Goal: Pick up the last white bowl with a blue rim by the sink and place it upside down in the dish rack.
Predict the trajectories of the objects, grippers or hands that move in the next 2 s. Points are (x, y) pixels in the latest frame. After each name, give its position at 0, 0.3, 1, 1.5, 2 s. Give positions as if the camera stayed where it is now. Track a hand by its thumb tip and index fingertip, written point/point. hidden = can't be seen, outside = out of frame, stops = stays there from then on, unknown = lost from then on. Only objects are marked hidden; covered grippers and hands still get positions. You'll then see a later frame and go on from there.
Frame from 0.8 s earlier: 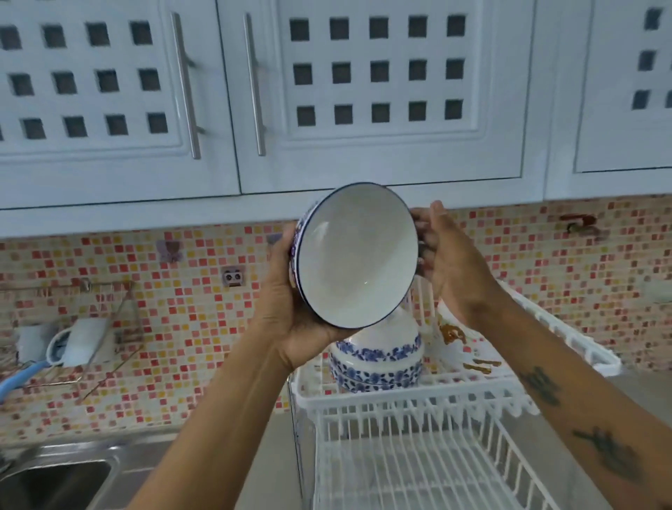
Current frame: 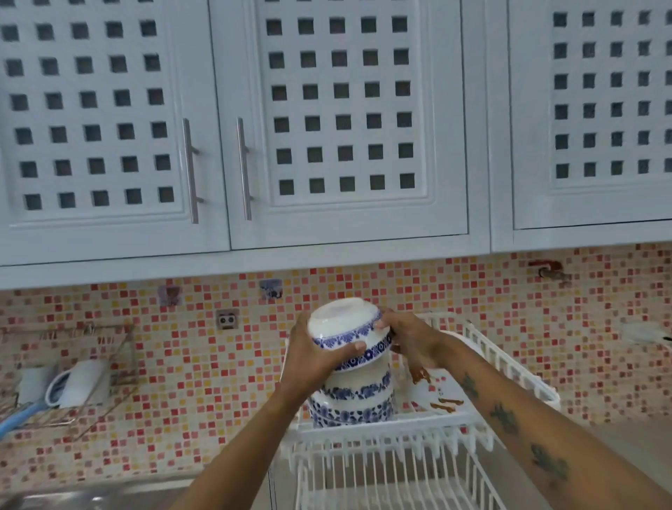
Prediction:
white bowl with blue pattern: (348, 332) (350, 344) (349, 366) stops
left hand: (364, 348)/(329, 313) (371, 366)/(337, 327) (338, 334)/(321, 347) (329, 341)/(313, 355) (327, 355)/(310, 352)
right hand: (369, 326)/(355, 316) (355, 312)/(355, 326) (354, 337)/(355, 346) (357, 339)/(352, 350) (383, 363)/(384, 359)

